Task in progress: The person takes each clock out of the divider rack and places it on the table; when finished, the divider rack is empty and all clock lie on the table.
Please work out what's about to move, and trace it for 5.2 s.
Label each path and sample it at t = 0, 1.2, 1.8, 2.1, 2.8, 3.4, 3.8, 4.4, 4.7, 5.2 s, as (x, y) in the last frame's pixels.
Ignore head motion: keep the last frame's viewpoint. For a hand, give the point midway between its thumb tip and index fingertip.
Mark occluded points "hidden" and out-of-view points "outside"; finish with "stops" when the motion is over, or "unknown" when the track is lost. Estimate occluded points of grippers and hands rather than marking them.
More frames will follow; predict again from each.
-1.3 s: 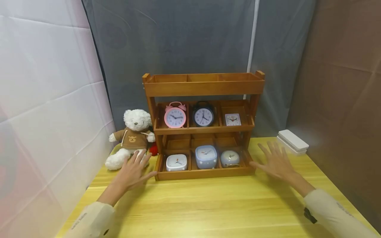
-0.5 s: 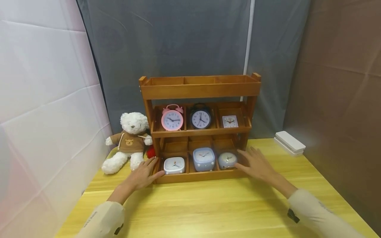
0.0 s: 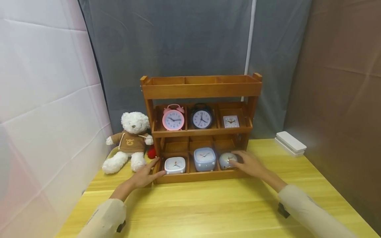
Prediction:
round gray alarm clock: (228, 161) (230, 157) (235, 154) (244, 152) (259, 148) (259, 150) (258, 152) (260, 155) (260, 153) (258, 146)
right hand: (222, 156) (219, 155) (224, 153) (232, 151) (248, 147) (249, 149) (248, 151) (251, 154) (252, 152) (250, 144)

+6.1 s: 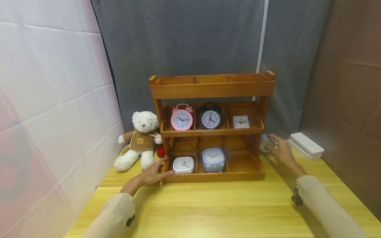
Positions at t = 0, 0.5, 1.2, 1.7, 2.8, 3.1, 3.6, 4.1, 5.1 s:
light blue alarm clock: (213, 160) (213, 160) (213, 160) (213, 160) (214, 161) (215, 161) (215, 161) (215, 162) (243, 156)
right hand: (258, 141) (259, 142) (238, 152) (220, 153) (208, 156) (208, 157) (209, 156) (209, 157) (237, 152)

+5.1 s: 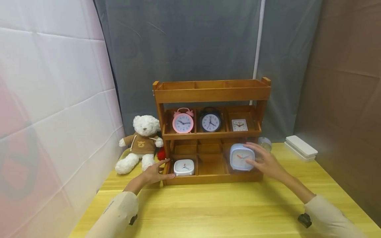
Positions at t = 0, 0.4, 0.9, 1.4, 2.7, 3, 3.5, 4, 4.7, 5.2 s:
light blue alarm clock: (242, 157) (260, 155) (275, 160) (278, 164) (283, 151) stops
right hand: (237, 153) (255, 152) (269, 156) (271, 160) (278, 147) (278, 147) (278, 145) (269, 149) (247, 155) (231, 156)

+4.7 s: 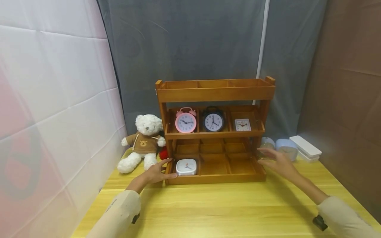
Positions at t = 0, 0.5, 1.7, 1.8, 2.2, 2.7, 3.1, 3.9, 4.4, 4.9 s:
white rounded alarm clock: (186, 167) (186, 167) (186, 167) (186, 167) (186, 167) (186, 167) (187, 166) (188, 164) (200, 163) (218, 162)
right hand: (250, 155) (234, 156) (192, 158) (189, 159) (181, 161) (177, 164) (179, 164) (182, 159) (194, 157) (211, 156)

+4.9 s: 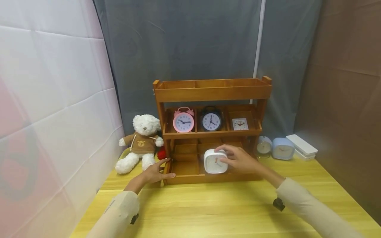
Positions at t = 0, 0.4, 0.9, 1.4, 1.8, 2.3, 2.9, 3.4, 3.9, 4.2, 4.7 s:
white rounded alarm clock: (215, 161) (234, 160) (259, 154) (271, 156) (268, 159) stops
right hand: (209, 156) (227, 154) (251, 149) (263, 151) (261, 153) (259, 149) (261, 146) (259, 135) (243, 123) (235, 121) (232, 122)

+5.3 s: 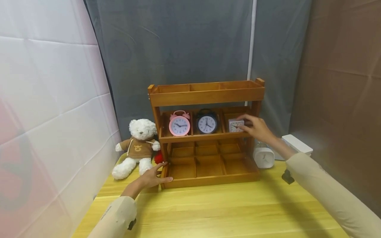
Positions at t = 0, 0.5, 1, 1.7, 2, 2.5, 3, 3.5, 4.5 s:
small square clock: (236, 126) (242, 120) (258, 121) (280, 137) (285, 147) (284, 159) (284, 161) stops
right hand: (230, 123) (236, 117) (252, 118) (273, 135) (277, 145) (277, 156) (277, 159) (279, 156) (262, 144)

